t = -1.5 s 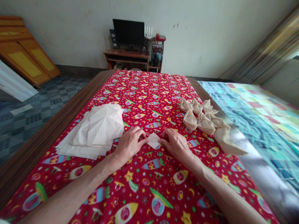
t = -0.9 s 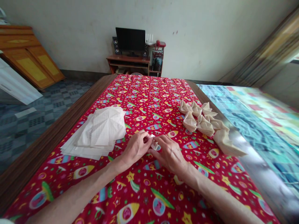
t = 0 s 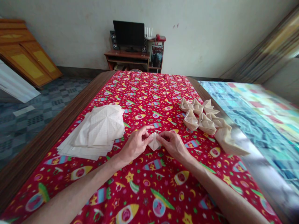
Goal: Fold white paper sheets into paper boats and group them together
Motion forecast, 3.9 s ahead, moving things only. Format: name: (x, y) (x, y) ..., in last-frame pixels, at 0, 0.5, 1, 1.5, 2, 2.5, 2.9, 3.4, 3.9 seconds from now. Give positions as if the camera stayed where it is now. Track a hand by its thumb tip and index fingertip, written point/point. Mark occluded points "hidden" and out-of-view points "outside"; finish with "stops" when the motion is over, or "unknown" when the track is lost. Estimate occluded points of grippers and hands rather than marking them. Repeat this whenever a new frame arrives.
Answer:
white folded paper boat: (155, 141) (157, 141) (157, 140) (156, 137) (156, 137) (157, 137) (157, 137) (158, 138) (160, 135)
left hand: (153, 137)/(155, 128) (150, 144)/(157, 142) (151, 145)/(155, 145) (152, 140)/(153, 143) (153, 138)/(149, 140) (153, 139)/(147, 138) (153, 134)/(152, 133) (156, 137)/(157, 137) (152, 129)/(151, 131)
right hand: (158, 137)/(159, 143) (160, 137)/(162, 138) (162, 147)/(158, 143) (162, 140)/(161, 142) (161, 139)/(164, 142) (163, 138)/(169, 141) (163, 139)/(162, 136) (161, 136)/(160, 139) (167, 133)/(166, 136)

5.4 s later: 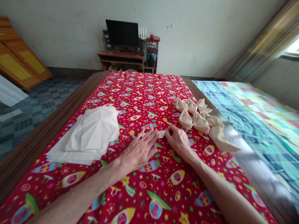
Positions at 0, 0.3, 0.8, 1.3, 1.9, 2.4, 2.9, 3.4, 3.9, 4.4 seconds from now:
white folded paper boat: (160, 134) (160, 134) (155, 135) (153, 135) (151, 130) (153, 140) (154, 142) (155, 142) (155, 142) (154, 140)
left hand: (158, 150)/(161, 135) (157, 149)/(160, 136) (147, 147)/(152, 137) (145, 136)/(147, 137) (149, 130)/(152, 127) (149, 136)/(151, 142) (149, 138)/(152, 145) (154, 139)/(156, 135) (151, 132)/(154, 135) (153, 135)/(152, 136)
right hand: (167, 131)/(167, 133) (167, 137)/(162, 128) (162, 148)/(159, 137) (162, 136)/(162, 134) (160, 139)/(160, 141) (156, 137)/(155, 139) (160, 140)/(162, 144) (157, 140)/(161, 145) (156, 140)/(160, 146) (156, 138)/(156, 143)

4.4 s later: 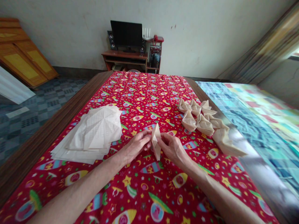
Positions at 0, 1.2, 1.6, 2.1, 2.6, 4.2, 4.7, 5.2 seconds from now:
white folded paper boat: (156, 141) (193, 126) (240, 139) (232, 140) (232, 140) (230, 141) (226, 142) (227, 143)
left hand: (156, 136)/(155, 137) (155, 140)/(158, 136) (156, 141)/(159, 139) (156, 141)/(159, 139) (156, 141)/(159, 140) (223, 150)/(222, 150) (215, 148)/(221, 145) (213, 154)/(218, 155)
right hand: (159, 139)/(159, 144) (201, 130)/(197, 128) (247, 137)/(244, 136) (240, 142)/(238, 141) (240, 140)/(237, 136) (238, 143)/(231, 141) unknown

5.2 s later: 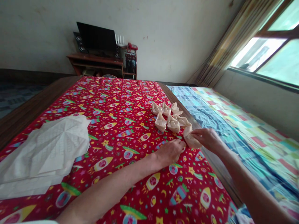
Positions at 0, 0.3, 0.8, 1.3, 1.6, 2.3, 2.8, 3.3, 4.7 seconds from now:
left hand: (180, 149)/(184, 149) (166, 157)/(171, 158) (154, 158)/(161, 157) (153, 157)/(160, 158) (154, 158)/(160, 159) (154, 158)/(159, 161) (141, 154)/(149, 155) (71, 168)/(75, 148) (64, 165)/(68, 159)

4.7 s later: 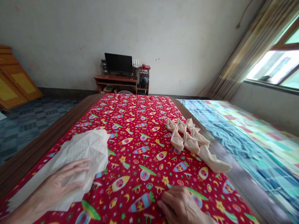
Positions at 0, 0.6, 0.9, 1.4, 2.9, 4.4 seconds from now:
creased white paper sheet: (87, 152) (87, 153) (87, 153) (87, 152) (141, 165) (141, 166)
left hand: (85, 180)/(88, 173) (87, 179)/(85, 179) (89, 178)/(86, 179) (92, 173)/(91, 163) (143, 214)/(145, 184) (128, 173)/(125, 182)
right hand: (159, 202)/(167, 211) (160, 202)/(166, 210) (159, 202)/(166, 210) (159, 201)/(165, 210) (155, 181)/(141, 178) (156, 160)/(160, 168)

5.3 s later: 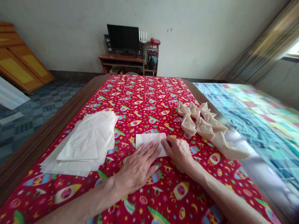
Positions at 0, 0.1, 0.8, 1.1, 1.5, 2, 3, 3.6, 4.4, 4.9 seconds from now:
left hand: (158, 167)/(162, 149) (157, 167)/(162, 150) (158, 167)/(162, 151) (158, 166)/(162, 151) (158, 166)/(162, 150) (158, 166)/(162, 151) (154, 168)/(163, 156) (155, 168)/(163, 156) (155, 168)/(162, 156) (145, 169)/(154, 158)
right hand: (164, 140)/(167, 147) (164, 140)/(167, 147) (160, 135)/(164, 138) (160, 134)/(167, 135) (160, 136)/(165, 139) (163, 133)/(168, 134) (169, 150)/(165, 137) (165, 143)/(164, 141) (163, 157)/(156, 145) (166, 172)/(162, 152)

